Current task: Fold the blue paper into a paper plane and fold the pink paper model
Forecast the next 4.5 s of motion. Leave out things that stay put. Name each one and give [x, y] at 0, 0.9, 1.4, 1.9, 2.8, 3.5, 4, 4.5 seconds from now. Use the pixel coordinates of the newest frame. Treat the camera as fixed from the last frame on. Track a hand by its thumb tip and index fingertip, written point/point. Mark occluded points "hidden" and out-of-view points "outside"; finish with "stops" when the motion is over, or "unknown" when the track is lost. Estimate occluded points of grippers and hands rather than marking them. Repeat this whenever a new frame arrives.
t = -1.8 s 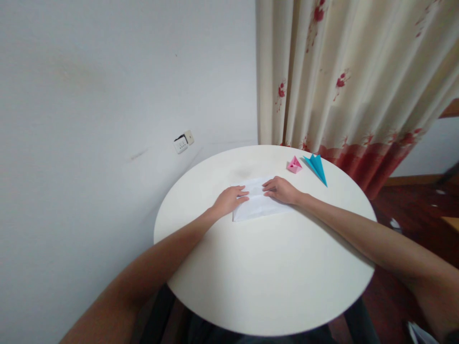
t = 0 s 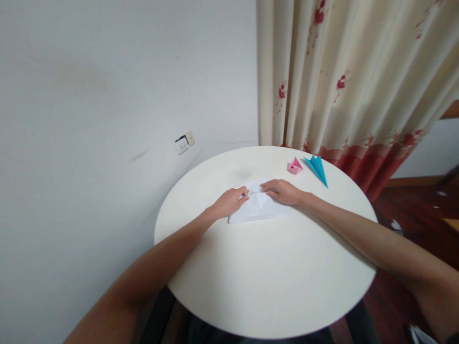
white origami paper: [257, 203] [257, 204] [255, 202] [256, 196] [255, 189] [255, 185] stops
left hand: [249, 198]/[249, 199] [252, 202]/[253, 198] [246, 194]/[245, 197] [250, 189]/[249, 191] [247, 186]/[247, 189] [245, 183]/[246, 186] [243, 180]/[243, 182] [242, 179]/[241, 181]
right hand: [267, 193]/[262, 194] [264, 194]/[260, 187] [263, 192]/[261, 195] [265, 185]/[260, 185] [265, 185]/[263, 181] [261, 188]/[259, 179] [259, 191]/[258, 187] [262, 182]/[259, 182]

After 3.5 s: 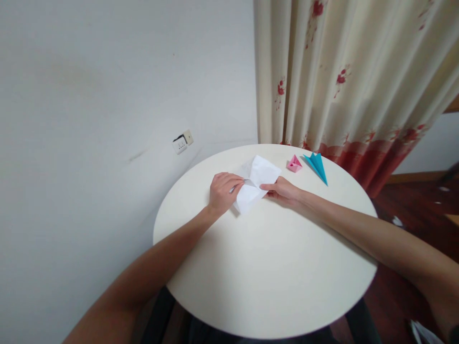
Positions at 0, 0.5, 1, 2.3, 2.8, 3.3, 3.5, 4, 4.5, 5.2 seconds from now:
white origami paper: [253, 184] [252, 183] [251, 182] [253, 194] [252, 205] [255, 193] [254, 191] [255, 182] [251, 185] [253, 177]
left hand: [243, 182]/[244, 185] [241, 179]/[242, 182] [240, 178]/[239, 181] [253, 187]/[245, 170] [250, 182]/[248, 196] [257, 196]/[255, 196] [256, 197]/[254, 196] [255, 193]/[251, 189] [245, 178]/[246, 190] [248, 177]/[249, 192]
right hand: [260, 187]/[258, 178] [257, 190]/[256, 186] [260, 181]/[257, 181] [255, 188]/[255, 175] [255, 190]/[262, 201] [259, 181]/[262, 192] [260, 178]/[264, 190] [260, 183]/[265, 186] [255, 189]/[259, 196] [258, 174]/[259, 192]

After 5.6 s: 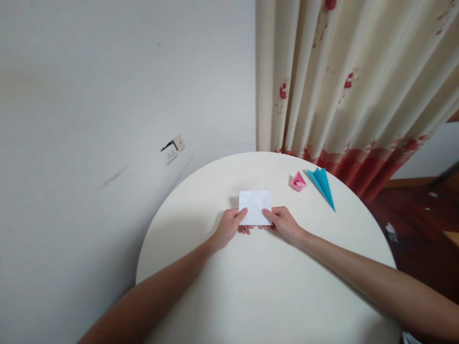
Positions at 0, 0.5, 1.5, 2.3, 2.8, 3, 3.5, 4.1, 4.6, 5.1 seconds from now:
white origami paper: [255, 207] [254, 208] [252, 206] [254, 207] [253, 208] [254, 208] [252, 212] [256, 209] [254, 213] [254, 223]
left hand: [249, 207]/[251, 224] [249, 209]/[248, 227] [246, 210]/[242, 220] [247, 212]/[242, 222] [246, 211]/[240, 223] [245, 211]/[239, 225] [243, 214]/[237, 230] [248, 217]/[245, 226] [245, 211]/[242, 220] [247, 216]/[247, 207]
right hand: [262, 209]/[264, 226] [261, 211]/[265, 227] [256, 213]/[259, 219] [256, 214]/[260, 221] [256, 215]/[262, 224] [257, 215]/[262, 224] [257, 212]/[257, 224] [258, 218]/[265, 225] [262, 212]/[265, 209] [264, 212]/[264, 205]

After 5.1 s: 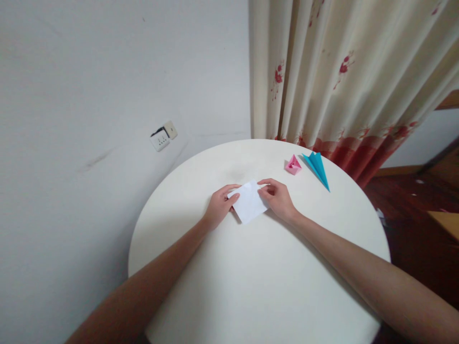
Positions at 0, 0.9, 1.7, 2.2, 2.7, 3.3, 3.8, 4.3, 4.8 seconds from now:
white origami paper: [248, 203] [244, 202] [250, 194] [247, 195] [245, 197] [250, 189] [245, 196] [242, 204] [248, 196]
left hand: [241, 195]/[241, 188] [241, 195]/[234, 186] [239, 192]/[241, 192] [240, 193]/[244, 197] [242, 194]/[238, 187] [240, 192]/[232, 192] [243, 195]/[232, 182] [242, 193]/[242, 200] [237, 188]/[234, 178]
right hand: [259, 191]/[258, 185] [253, 198]/[256, 187] [255, 193]/[259, 182] [251, 197]/[253, 191] [251, 197]/[256, 199] [256, 190]/[261, 191] [249, 197]/[255, 196] [245, 203]/[247, 201] [251, 196]/[252, 192]

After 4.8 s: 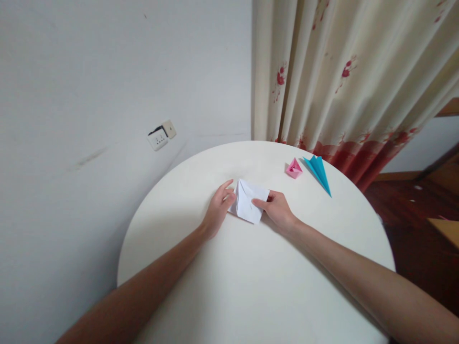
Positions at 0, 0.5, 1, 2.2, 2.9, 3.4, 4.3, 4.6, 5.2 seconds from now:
white origami paper: [248, 201] [249, 199] [249, 199] [248, 199] [245, 197] [249, 202] [252, 194] [254, 190] [245, 197]
left hand: [237, 193]/[234, 182] [234, 191]/[238, 184] [236, 193]/[240, 186] [238, 198]/[241, 186] [241, 198]/[242, 193] [244, 205]/[246, 197] [243, 203]/[253, 195] [245, 204]/[253, 189] [232, 192]/[234, 182]
right hand: [251, 201]/[252, 197] [254, 197]/[254, 191] [253, 197]/[254, 191] [253, 198]/[254, 192] [255, 195]/[267, 175] [264, 191]/[263, 190] [254, 199]/[246, 187] [261, 196]/[249, 192] [263, 193]/[257, 202]

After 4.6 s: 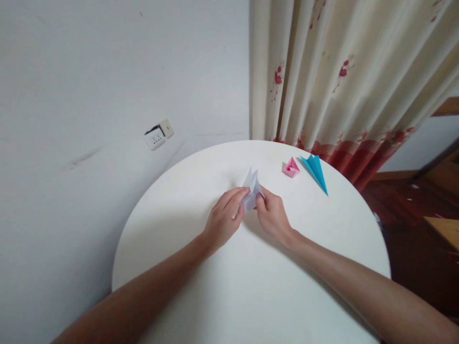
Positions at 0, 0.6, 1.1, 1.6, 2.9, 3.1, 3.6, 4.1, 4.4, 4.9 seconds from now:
white origami paper: [250, 191] [241, 198] [248, 200] [253, 206] [243, 191] [246, 192] [245, 191] stops
left hand: [242, 205]/[250, 189] [228, 193]/[231, 183] [234, 201]/[239, 188] [237, 200]/[242, 192] [222, 195]/[232, 189] [226, 197]/[235, 190] [229, 197]/[236, 190] [236, 200]/[238, 194] [235, 200]/[239, 193] [234, 198]/[236, 190]
right hand: [257, 197]/[246, 192] [259, 194]/[253, 203] [258, 198]/[257, 203] [263, 195]/[260, 200] [249, 202]/[248, 198] [252, 202]/[251, 199] [254, 198]/[254, 198] [253, 199]/[255, 198] stops

